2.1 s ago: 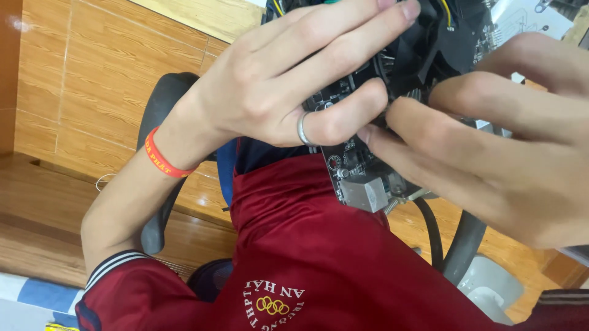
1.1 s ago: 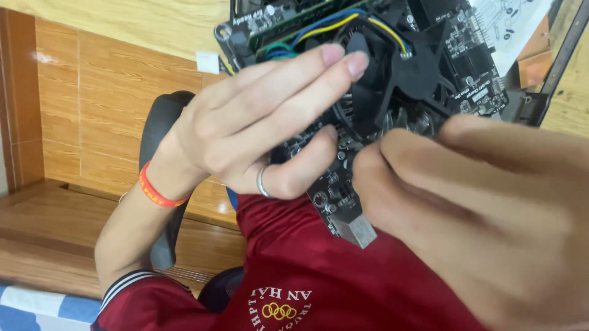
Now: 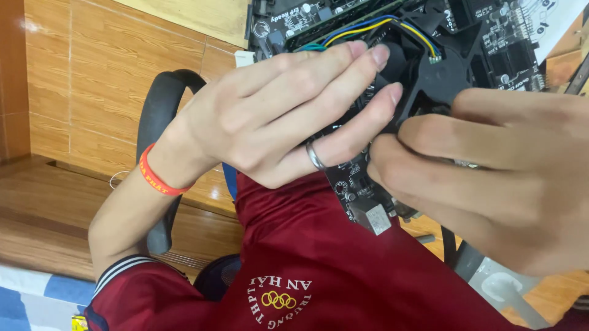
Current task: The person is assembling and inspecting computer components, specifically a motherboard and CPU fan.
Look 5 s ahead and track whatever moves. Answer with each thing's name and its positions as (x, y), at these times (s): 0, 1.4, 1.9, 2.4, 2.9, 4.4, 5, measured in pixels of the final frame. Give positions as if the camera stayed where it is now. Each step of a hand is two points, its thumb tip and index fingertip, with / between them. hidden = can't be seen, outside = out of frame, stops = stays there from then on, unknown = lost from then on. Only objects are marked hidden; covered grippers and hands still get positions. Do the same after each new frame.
black motherboard with CPU fan: (396, 81) (415, 79) (405, 72) (411, 75) (410, 97) outside (546, 22)
left hand: (335, 108)/(374, 80) (337, 91)/(396, 66) (333, 73)/(377, 51) (334, 85)/(372, 62) (344, 126)/(389, 112) (351, 139)/(417, 90) (357, 125)/(443, 106)
right hand: (396, 188)/(389, 161) (468, 187)/(452, 150) (436, 163)/(426, 124) (418, 145)/(414, 144) (459, 177)/(456, 177) unknown

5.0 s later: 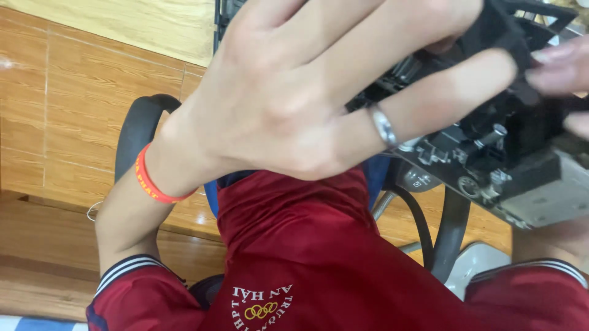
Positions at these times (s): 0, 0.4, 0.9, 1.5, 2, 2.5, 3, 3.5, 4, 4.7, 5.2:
black motherboard with CPU fan: (488, 37) (423, 72) (402, 79) (401, 79) (384, 89) (382, 96) (378, 99) (390, 102) (414, 67) (406, 84) (415, 75)
left hand: (337, 115)/(399, 89) (354, 121)/(420, 115) (357, 107)/(409, 93) (352, 119)/(380, 110) (341, 139)/(364, 137) (329, 148)/(352, 143) (327, 143)/(340, 138) (261, 75)/(266, 70) (263, 69)/(268, 64) (355, 130)/(371, 117) (347, 127)/(380, 110)
right hand: (553, 108)/(536, 76) (493, 147)/(447, 108) (469, 137)/(456, 96) (504, 144)/(489, 112) (435, 181)/(431, 144) (439, 180)/(426, 150) (424, 176)/(420, 147) (469, 205)/(425, 170) (461, 172)/(469, 130) (532, 156)/(511, 139) (521, 169)/(494, 131)

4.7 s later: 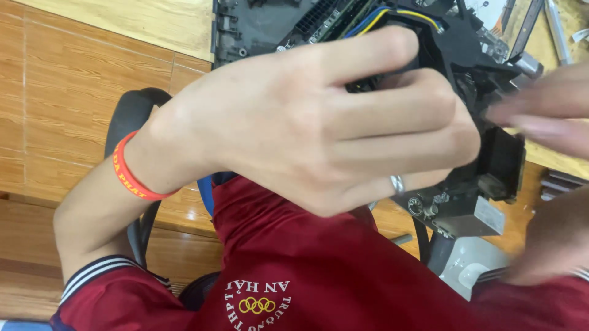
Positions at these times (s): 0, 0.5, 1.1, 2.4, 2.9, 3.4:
black motherboard with CPU fan: (419, 74) (417, 65) (418, 50) outside outside (347, 28)
left hand: (363, 122)/(381, 109) (353, 120)/(389, 101) (355, 124)/(413, 98) outside outside (258, 81)/(254, 28)
right hand: (528, 147)/(510, 130) (518, 159)/(491, 122) (513, 172)/(496, 138) unknown

